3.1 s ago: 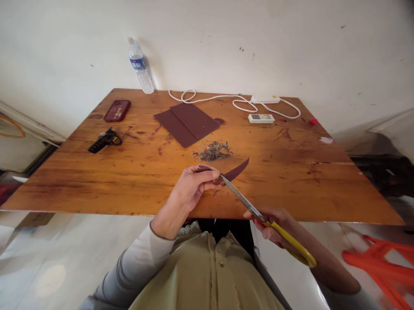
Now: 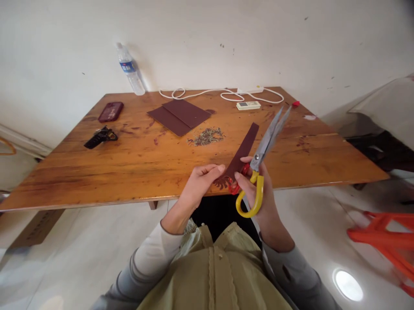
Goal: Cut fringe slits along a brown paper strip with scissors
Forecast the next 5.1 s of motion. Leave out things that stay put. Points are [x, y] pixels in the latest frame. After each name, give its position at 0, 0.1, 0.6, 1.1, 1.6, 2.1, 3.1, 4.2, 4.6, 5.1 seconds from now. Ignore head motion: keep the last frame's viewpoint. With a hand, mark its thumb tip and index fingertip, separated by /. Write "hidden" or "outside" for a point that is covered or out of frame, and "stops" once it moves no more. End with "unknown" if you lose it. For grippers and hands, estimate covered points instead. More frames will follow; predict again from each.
scissors with red and yellow handles: [256, 164] [250, 166] [240, 165] [239, 167] [242, 167] [243, 164] [244, 162] [238, 154] stops
brown paper strip with fringe cuts: [239, 158] [239, 153] [218, 156] [218, 149] [223, 158] [225, 156] [220, 154] [225, 155] [216, 153] [216, 152]
left hand: [227, 167]/[224, 175] [231, 172]/[227, 175] [220, 167]/[215, 169] [221, 166]/[214, 166] [225, 170]/[219, 170] [225, 168]/[220, 169] [222, 163]/[217, 165] [221, 159]/[220, 171] [219, 156]/[214, 163] [219, 154]/[215, 162]
right hand: [233, 175]/[241, 163] [230, 175]/[237, 163] [220, 177]/[226, 163] [222, 177]/[226, 169] [224, 176]/[227, 170] [225, 174]/[231, 165] [227, 169]/[232, 163] [224, 163]/[225, 158] [235, 154]/[228, 156] [234, 156]/[229, 158]

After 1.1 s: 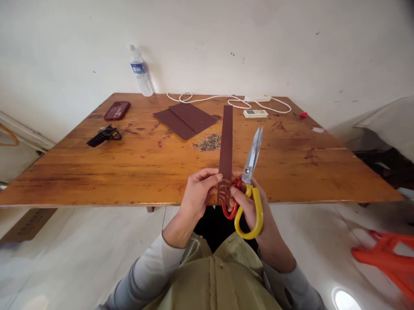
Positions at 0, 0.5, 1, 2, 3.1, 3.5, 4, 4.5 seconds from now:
scissors with red and yellow handles: [248, 177] [250, 178] [252, 174] [253, 172] [246, 162] stops
brown paper strip with fringe cuts: [226, 157] [231, 166] [232, 165] [227, 162] [232, 163] [223, 160] stops
left hand: [229, 175]/[221, 174] [233, 180]/[225, 178] [233, 178]/[227, 177] [230, 172]/[224, 173] [229, 168]/[226, 179] [226, 164]/[220, 171] stops
right hand: [228, 186]/[233, 178] [230, 186]/[234, 179] [232, 183]/[238, 174] [234, 178]/[238, 171] [231, 171]/[231, 166] [243, 163]/[234, 164] stops

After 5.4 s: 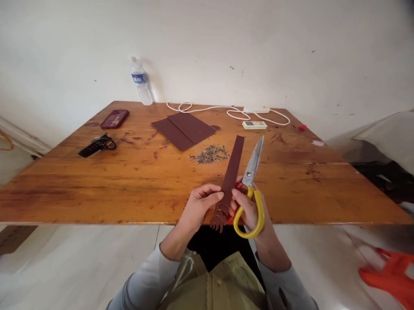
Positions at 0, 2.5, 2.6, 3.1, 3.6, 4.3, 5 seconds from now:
scissors with red and yellow handles: [248, 181] [251, 233] [251, 234] [256, 206] [259, 201] stops
brown paper strip with fringe cuts: [230, 179] [210, 175] [211, 175] [232, 202] [233, 196] [236, 190] [235, 191]
left hand: [227, 193]/[224, 195] [213, 186]/[207, 187] [214, 187]/[208, 188] [235, 219]/[230, 219] [222, 197]/[225, 215] [219, 176]/[220, 167] [187, 176]/[190, 169]

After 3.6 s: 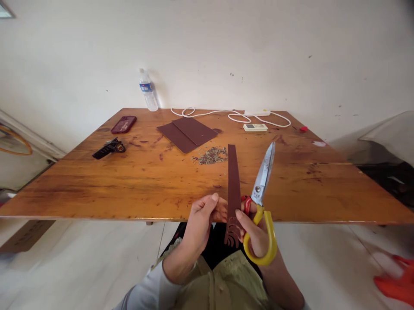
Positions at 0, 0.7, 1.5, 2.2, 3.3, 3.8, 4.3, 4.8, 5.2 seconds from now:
scissors with red and yellow handles: [258, 197] [260, 194] [259, 195] [259, 195] [249, 207] [252, 221] [251, 219] [248, 224] [251, 225]
brown paper strip with fringe cuts: [234, 193] [236, 187] [236, 188] [235, 189] [220, 177] [214, 173] [213, 173] [220, 185] [222, 180]
left hand: [222, 192]/[226, 209] [220, 174]/[221, 166] [190, 174]/[193, 168] [226, 192]/[226, 196] [223, 191]/[221, 188] [216, 188]/[217, 187] [216, 188]/[214, 186] [219, 196]/[215, 192] [225, 197]/[220, 197]

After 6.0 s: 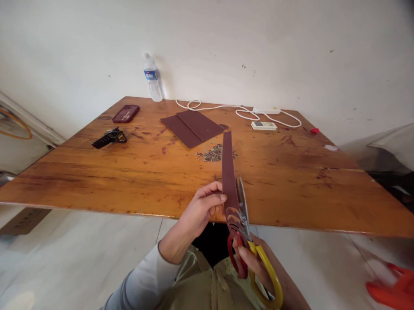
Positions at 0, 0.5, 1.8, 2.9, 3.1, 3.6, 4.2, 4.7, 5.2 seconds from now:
left hand: [230, 198]/[226, 198] [227, 195]/[222, 198] [226, 195]/[227, 195] [226, 194]/[226, 195] [224, 187]/[222, 199] [229, 194]/[227, 189] [226, 192]/[225, 188] [229, 195]/[227, 190] [230, 195]/[229, 190]
right hand: [232, 246]/[229, 231] [233, 246]/[227, 231] [251, 248]/[233, 242] [249, 247]/[232, 238] [248, 246]/[232, 237] [244, 243]/[230, 233] [249, 244]/[230, 236] [248, 243]/[232, 233] [244, 241]/[231, 235]

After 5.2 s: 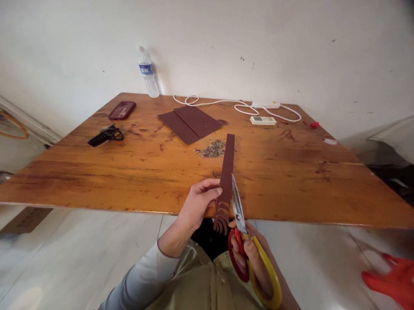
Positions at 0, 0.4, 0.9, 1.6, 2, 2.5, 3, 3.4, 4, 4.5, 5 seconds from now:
scissors with red and yellow handles: [240, 224] [240, 224] [240, 225] [238, 227] [239, 227] [240, 225] [240, 225] [238, 225] [261, 225] stops
brown paper strip with fringe cuts: [226, 181] [226, 181] [226, 181] [224, 180] [226, 180] [228, 183] [228, 184] [226, 185] [225, 185] [216, 162] [224, 168]
left hand: [228, 190]/[227, 186] [228, 191]/[226, 186] [227, 191]/[226, 186] [228, 189]/[224, 190] [229, 192]/[226, 189] [230, 195]/[227, 193] [230, 196]/[226, 194] [230, 197]/[226, 194] [203, 191]/[209, 198] [198, 165]/[201, 167] [208, 170]/[210, 171]
right hand: [243, 235]/[229, 230] [242, 235]/[229, 230] [240, 235]/[231, 235] [242, 242]/[226, 235] [252, 245]/[229, 240] [255, 243]/[232, 238] [251, 241]/[232, 242] [249, 240]/[231, 239] [272, 235]/[246, 223] [263, 231]/[244, 225] [260, 233]/[244, 227]

